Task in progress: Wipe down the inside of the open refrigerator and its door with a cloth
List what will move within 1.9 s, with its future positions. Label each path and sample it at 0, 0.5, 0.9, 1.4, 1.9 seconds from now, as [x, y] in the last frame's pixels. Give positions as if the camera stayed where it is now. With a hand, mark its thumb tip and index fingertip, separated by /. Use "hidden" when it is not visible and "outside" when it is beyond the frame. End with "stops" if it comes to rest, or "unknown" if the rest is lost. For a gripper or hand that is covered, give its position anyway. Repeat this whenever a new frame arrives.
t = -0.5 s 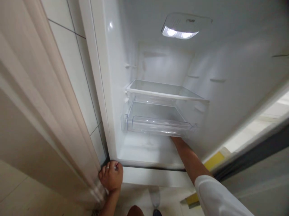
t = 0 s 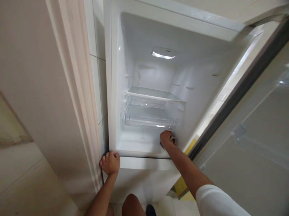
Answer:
beige patterned cloth: [170, 140] [164, 149] [156, 158] [167, 168] [161, 169]
left hand: [113, 153]/[114, 154] [116, 159]/[118, 157] [124, 162]/[122, 155] [144, 179]/[133, 161] [168, 165]/[145, 144]

